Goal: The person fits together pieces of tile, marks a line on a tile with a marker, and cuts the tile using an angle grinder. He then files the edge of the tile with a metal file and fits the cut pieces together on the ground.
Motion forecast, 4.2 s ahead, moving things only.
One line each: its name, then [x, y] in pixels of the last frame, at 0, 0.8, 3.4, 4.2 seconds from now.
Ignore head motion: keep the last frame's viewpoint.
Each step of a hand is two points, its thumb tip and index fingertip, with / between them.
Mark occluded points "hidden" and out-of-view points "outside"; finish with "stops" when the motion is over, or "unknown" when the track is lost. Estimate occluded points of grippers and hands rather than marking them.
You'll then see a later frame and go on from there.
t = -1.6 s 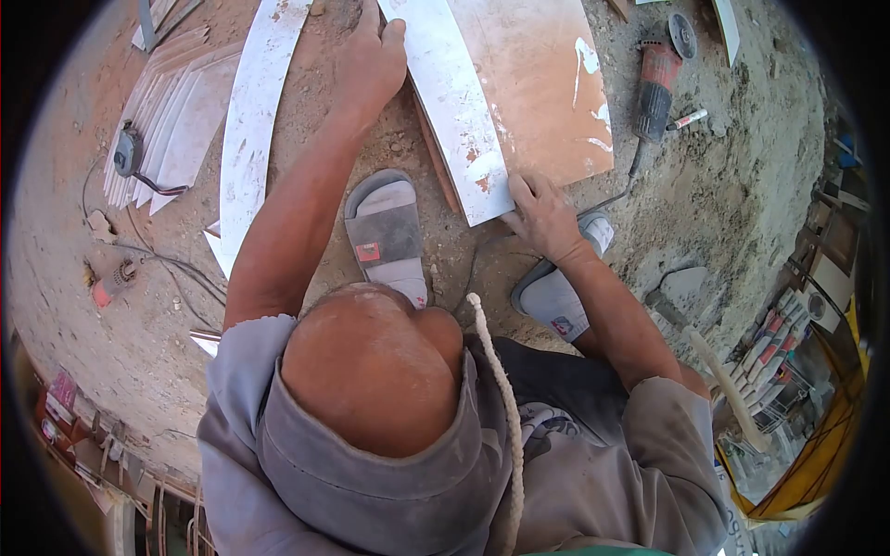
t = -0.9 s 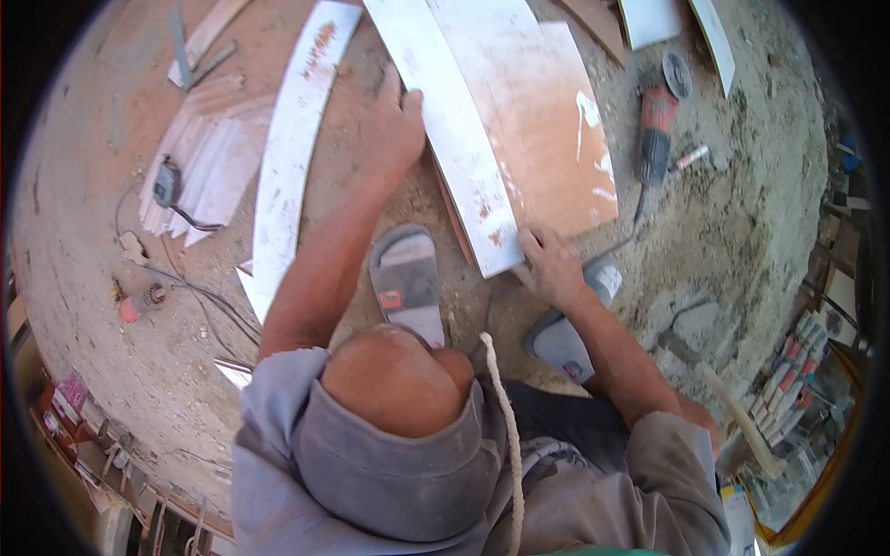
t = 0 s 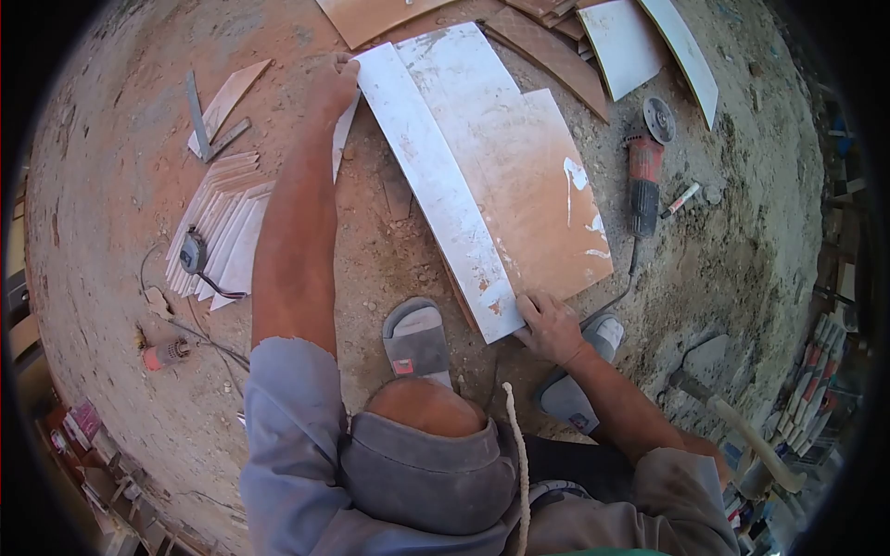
long white tile strip: [435, 183] [438, 191] hidden [446, 206]
left hand: [353, 63]/[349, 61] [354, 66]/[362, 74] unknown

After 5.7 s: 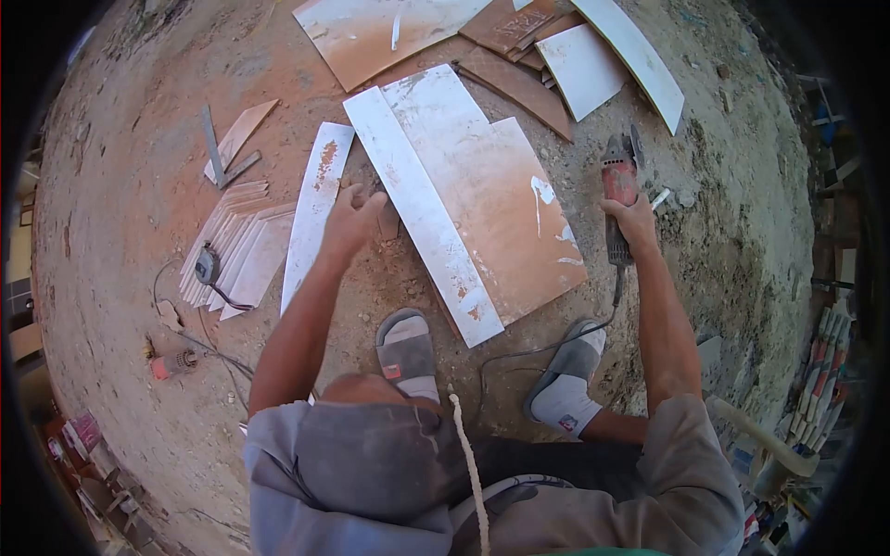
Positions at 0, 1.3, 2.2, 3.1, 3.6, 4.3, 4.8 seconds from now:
red and black angle grinder: [620, 189] [637, 359] [635, 370] [626, 340] [604, 334] [565, 354] [557, 362]
left hand: [381, 190]/[361, 181] [624, 442]/[610, 398] [612, 442]/[605, 411] [525, 325]/[502, 306] [404, 187]/[384, 197] [403, 176]/[391, 180] [401, 175]/[389, 180]
right hand: [609, 202]/[628, 197] [617, 350]/[608, 329] [652, 351]/[618, 333] [612, 338]/[617, 320] [590, 342]/[600, 309] [558, 373]/[575, 333] [551, 381]/[568, 345]

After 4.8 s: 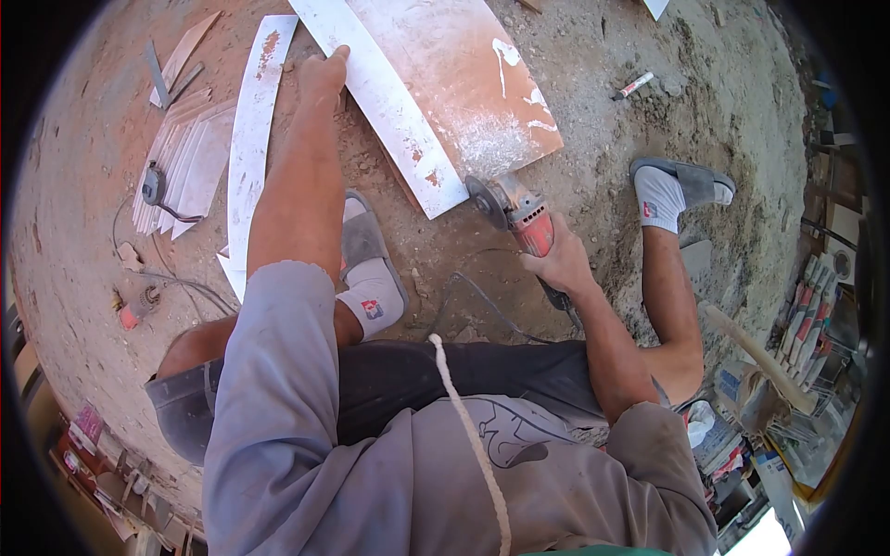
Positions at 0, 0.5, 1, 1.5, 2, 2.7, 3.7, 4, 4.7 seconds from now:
long white tile strip: [381, 92] [382, 91] [382, 81] [378, 77] [378, 76] [380, 74] [341, 109] [301, 154] [259, 133]
red and black angle grinder: [533, 234] [530, 234] [508, 185] [467, 106] [422, 38] outside [592, 123] [583, 128] [547, 113]
left hand: [346, 46]/[335, 57] [345, 49]/[333, 58] [345, 50]/[330, 62] [346, 50]/[330, 62] [344, 50]/[332, 64] [345, 50]/[330, 64] [359, 80]/[290, 73] [302, 109]/[242, 123] [284, 126]/[237, 106]
right hand: [528, 257]/[545, 217] [525, 258]/[544, 221] [503, 211]/[523, 176] [461, 134]/[490, 102] [415, 60]/[447, 36] outside [584, 128]/[575, 122] [579, 129]/[565, 126] [547, 116]/[521, 124]

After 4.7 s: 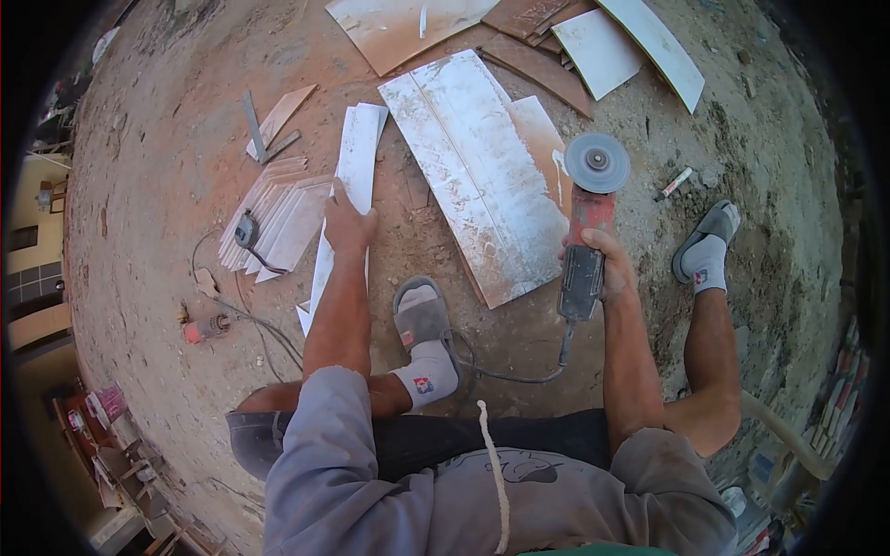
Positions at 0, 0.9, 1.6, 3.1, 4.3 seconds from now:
red and black angle grinder: [591, 227] [506, 38] [396, 108] [417, 108] [397, 98]
left hand: [374, 211]/[334, 185] [530, 175]/[508, 152] [432, 184]/[388, 143] [433, 177]/[438, 177] [432, 173]/[428, 181]
right hand: [590, 231]/[571, 235] [495, 32]/[452, 57] [383, 139]/[416, 125] [409, 138]/[438, 123] [390, 123]/[420, 108]

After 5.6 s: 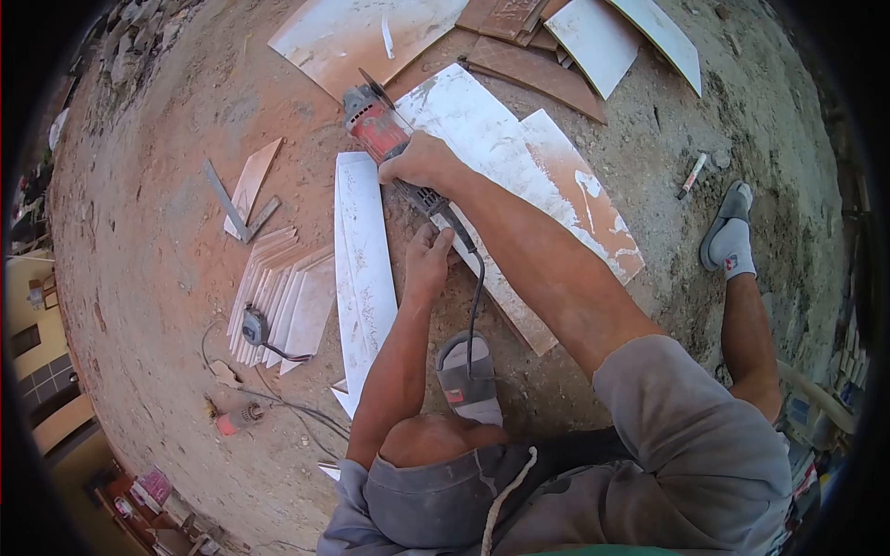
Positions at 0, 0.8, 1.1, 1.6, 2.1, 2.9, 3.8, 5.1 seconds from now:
red and black angle grinder: [388, 143] [390, 145] [391, 146] [394, 148] [395, 150] [400, 155] [407, 162] hidden
right hand: [386, 182]/[417, 150] [390, 186]/[418, 158] [392, 188]/[421, 162] [395, 190]/[421, 165] [399, 193]/[425, 167] [403, 197]/[430, 175] [411, 205]/[437, 184] unknown

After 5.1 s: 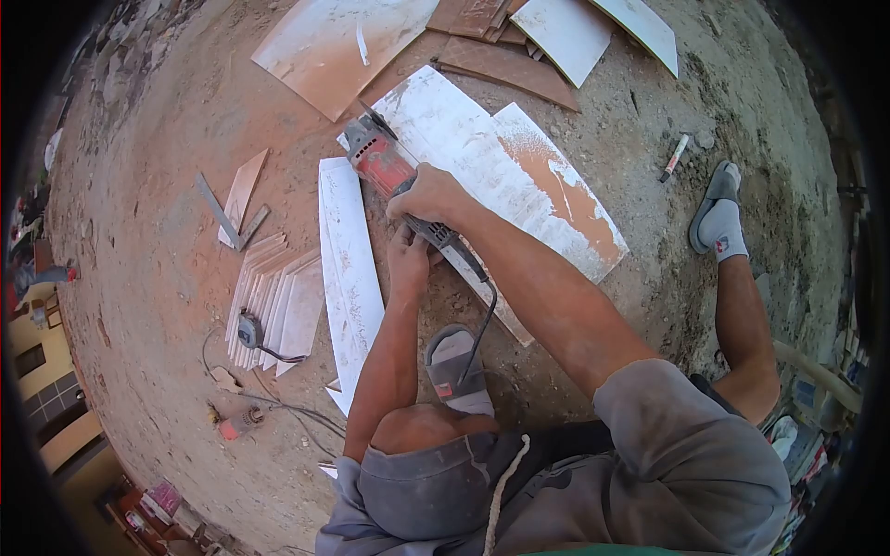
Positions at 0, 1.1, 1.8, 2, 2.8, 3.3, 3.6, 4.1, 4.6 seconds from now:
red and black angle grinder: hidden [396, 183] [401, 187] [403, 188] [407, 192] [411, 194] [412, 195] [415, 198] [419, 204]
left hand: [423, 228]/[429, 220] [417, 229]/[428, 232] [415, 231]/[427, 230] [416, 231]/[427, 229] [403, 232]/[411, 233] [362, 174]/[370, 183] [366, 168]/[375, 173] stops

